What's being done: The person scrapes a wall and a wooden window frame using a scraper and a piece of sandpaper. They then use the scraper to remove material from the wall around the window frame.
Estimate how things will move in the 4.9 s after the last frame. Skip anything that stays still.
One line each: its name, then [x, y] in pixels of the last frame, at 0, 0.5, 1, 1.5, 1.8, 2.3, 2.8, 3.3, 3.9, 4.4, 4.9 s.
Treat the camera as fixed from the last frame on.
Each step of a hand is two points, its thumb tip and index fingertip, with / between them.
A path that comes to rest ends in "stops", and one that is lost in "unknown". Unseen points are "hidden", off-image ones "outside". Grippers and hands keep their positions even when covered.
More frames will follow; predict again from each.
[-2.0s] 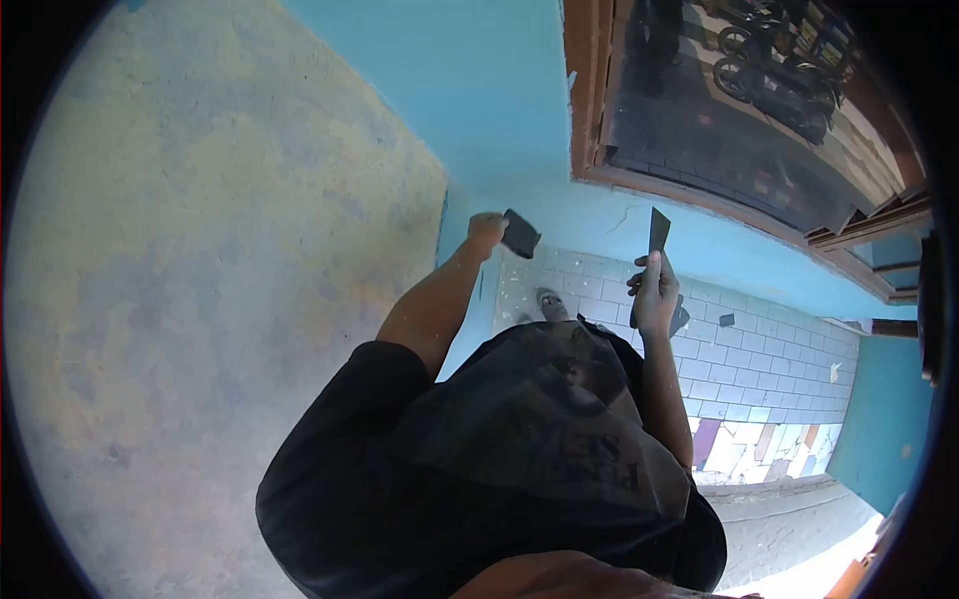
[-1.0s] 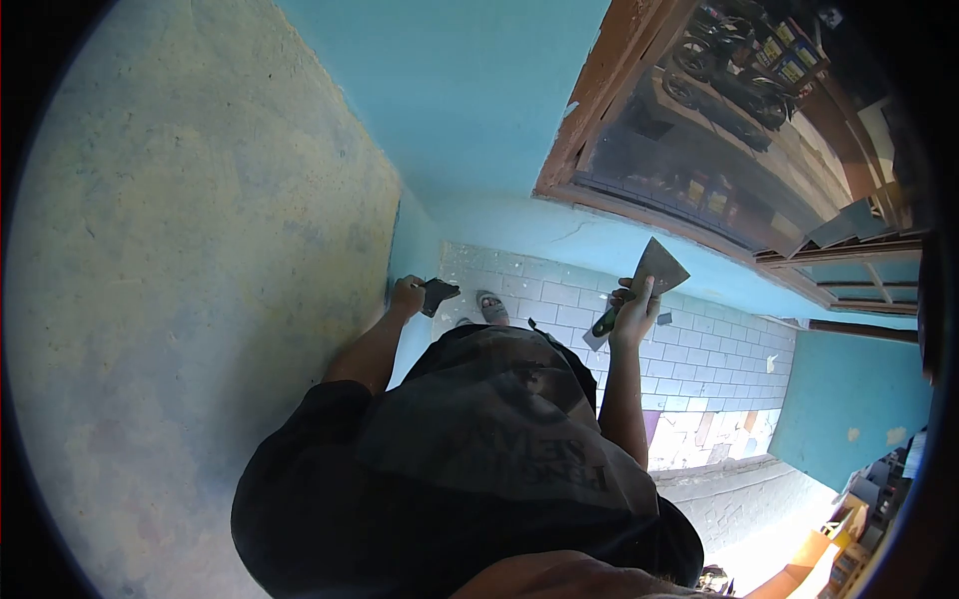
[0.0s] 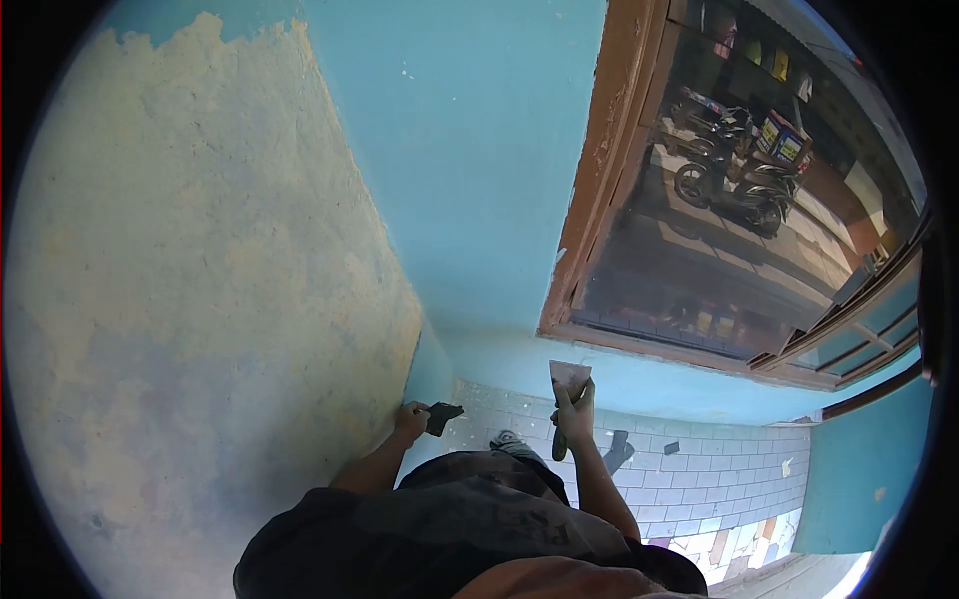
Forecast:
folded black sandpaper: [441, 416] [440, 362] [423, 283] [450, 181] [450, 165] stops
metal scraper with green and black handle: [566, 395] [554, 363] [583, 355] [583, 275] [576, 271] [574, 264] [573, 272] [576, 272] [579, 272] stops
left hand: [428, 414]/[428, 410] [425, 366]/[424, 363] [395, 276]/[402, 274] [450, 142]/[433, 150] [449, 129]/[425, 118] [437, 141]/[411, 127] [447, 136]/[419, 119] [446, 138]/[416, 123] [442, 142]/[413, 124] [443, 146]/[415, 127] [442, 136]/[414, 119]
right hand: [558, 385]/[582, 378] [543, 360]/[571, 331] [573, 349]/[585, 347] [572, 263]/[582, 269] [566, 255]/[576, 263] [561, 249]/[575, 252] [562, 255]/[581, 256] [569, 254]/[586, 254] [571, 254]/[587, 255] [571, 258]/[589, 259] [574, 245]/[591, 246]

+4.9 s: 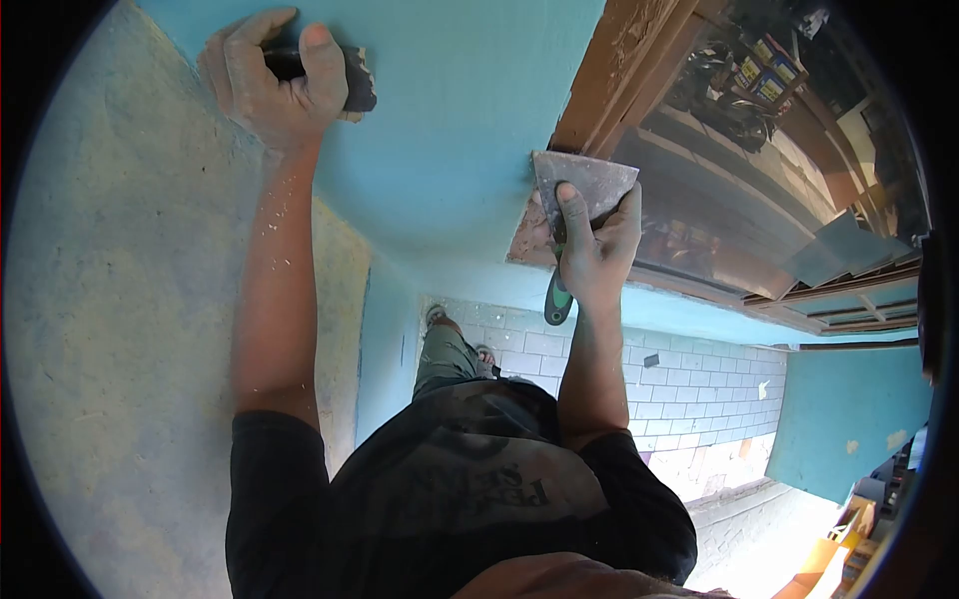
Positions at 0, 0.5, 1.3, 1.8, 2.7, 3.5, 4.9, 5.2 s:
metal scraper with green and black handle: [578, 208] [569, 212] [568, 193] [572, 220] [559, 190] [571, 190] [588, 179] [588, 166]
right hand: [566, 179]/[589, 177] [558, 178]/[581, 173] [552, 176]/[577, 173] [559, 193]/[582, 194] [542, 168]/[568, 166] [556, 163]/[584, 162] [575, 156]/[602, 146] [575, 146]/[604, 143]

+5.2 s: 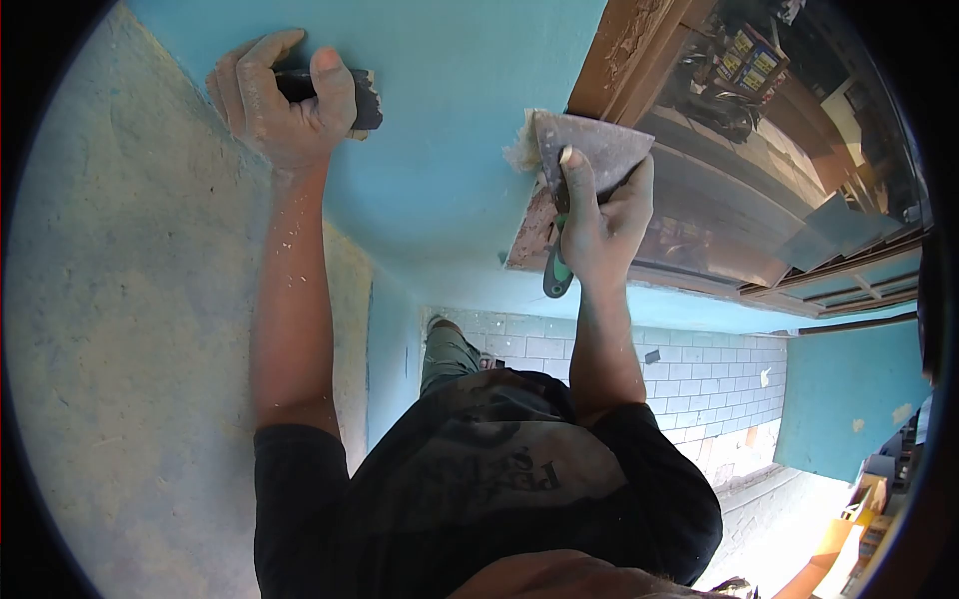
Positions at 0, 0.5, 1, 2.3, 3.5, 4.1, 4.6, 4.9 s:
metal scraper with green and black handle: [583, 172] [577, 202] [581, 175] [559, 207] [572, 164] [563, 177] [563, 187] [554, 232]
right hand: [570, 154]/[596, 149] [568, 177]/[588, 170] [573, 156]/[594, 151] [551, 183]/[570, 187] [558, 142]/[583, 150] [552, 157]/[575, 161] [548, 164]/[570, 162] [546, 214]/[566, 218]

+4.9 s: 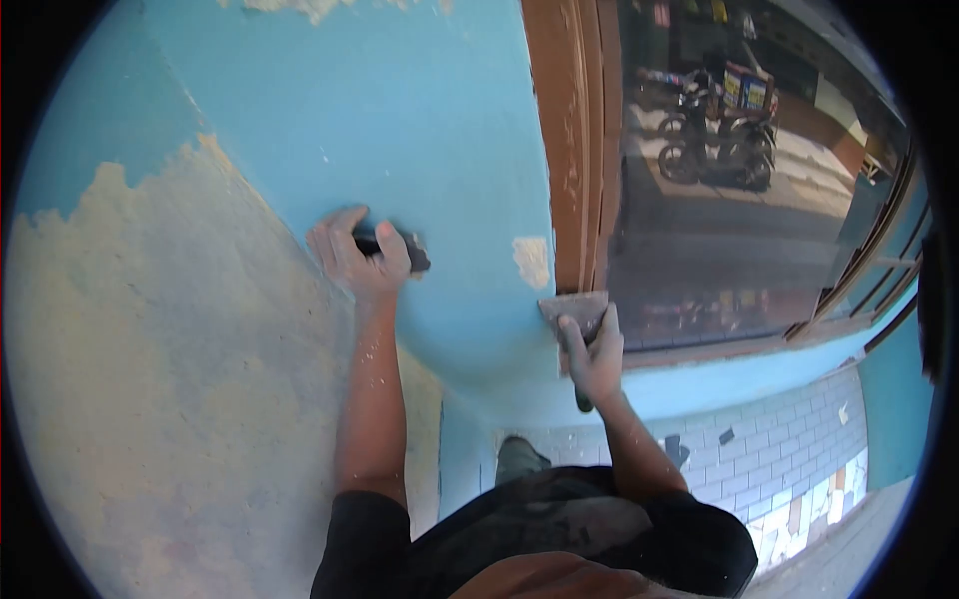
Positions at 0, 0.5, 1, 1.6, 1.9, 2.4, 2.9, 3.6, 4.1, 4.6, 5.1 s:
metal scraper with green and black handle: [577, 331] [582, 328] [581, 329] [581, 322] [583, 320] [576, 312] [572, 321] [571, 310] [574, 323] [568, 290] [575, 324]
right hand: [566, 317]/[586, 317] [572, 318]/[595, 322] [570, 315]/[591, 318] [567, 311]/[587, 310] [571, 305]/[590, 306] [563, 308]/[584, 308] [566, 307]/[584, 302] [567, 304]/[587, 301] [566, 304]/[582, 302] [557, 280]/[578, 280] [567, 308]/[583, 303]

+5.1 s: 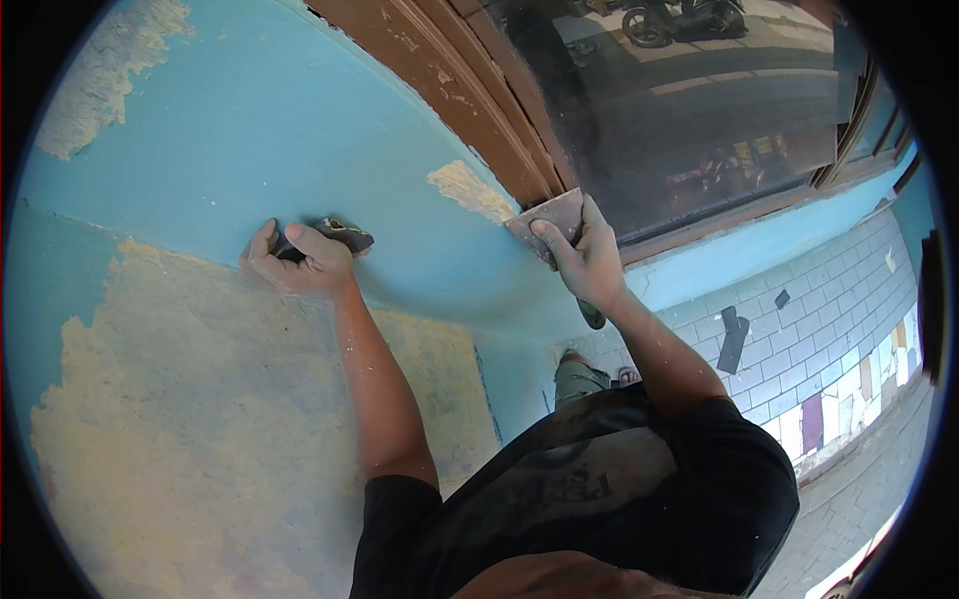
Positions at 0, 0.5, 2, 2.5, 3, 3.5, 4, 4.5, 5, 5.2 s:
folded black sandpaper: [334, 237] [336, 238] [539, 307] [492, 313] [400, 260] [401, 243] stops
metal scraper with green and black handle: [554, 235] [527, 208] [756, 386] [714, 310] [590, 247] [543, 210] [553, 215] [562, 218] stops
left hand: [289, 223]/[273, 222] [289, 226]/[273, 222] [522, 269]/[494, 238] [453, 276]/[444, 261] [351, 226]/[344, 213] [372, 221]/[361, 208] stops
right hand: [537, 222]/[559, 208] [506, 202]/[542, 195] [752, 368]/[750, 383] [704, 288]/[706, 297] [558, 231]/[591, 223] [508, 210]/[548, 181] [521, 212]/[556, 185] stops

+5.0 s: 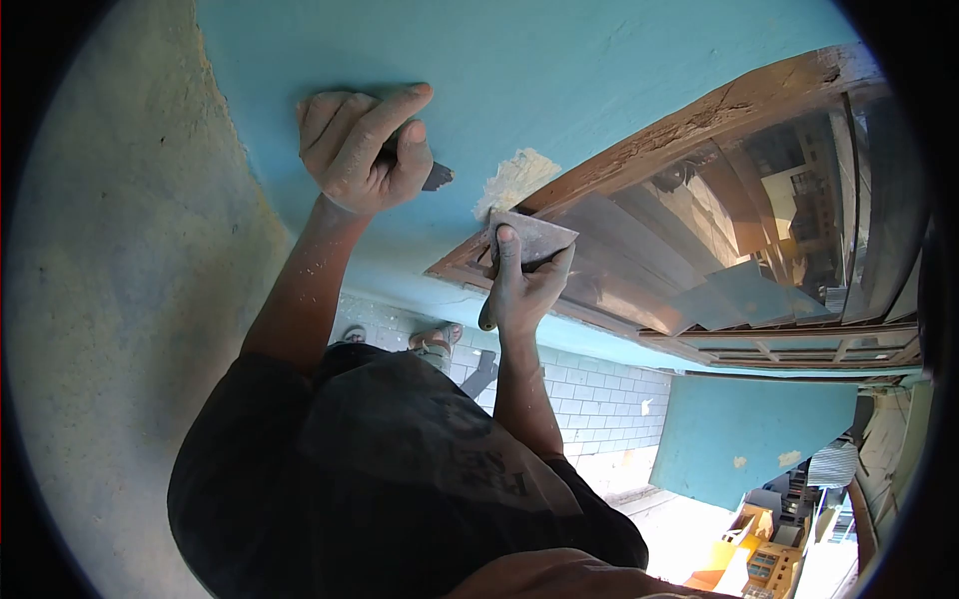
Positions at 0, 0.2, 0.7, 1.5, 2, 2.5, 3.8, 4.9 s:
folded black sandpaper: [432, 172] [434, 171] [432, 173] [423, 179] [421, 180] [423, 201] [470, 184] [467, 184]
metal scraper with green and black handle: [523, 250] [525, 254] [523, 254] [509, 257] [500, 341] [512, 296] [482, 272] [478, 271]
left hand: [421, 119]/[427, 90] [426, 124]/[431, 94] [425, 114]/[424, 88] [419, 126]/[417, 92] [423, 131]/[396, 83] [446, 121]/[396, 54] [485, 142]/[441, 77] [480, 142]/[437, 79]
right hand: [507, 230]/[539, 228] [511, 225]/[538, 224] [506, 228]/[535, 232] [495, 235]/[519, 234] [495, 350]/[496, 321] [508, 323]/[508, 264] [446, 307]/[496, 236] [448, 305]/[492, 234]

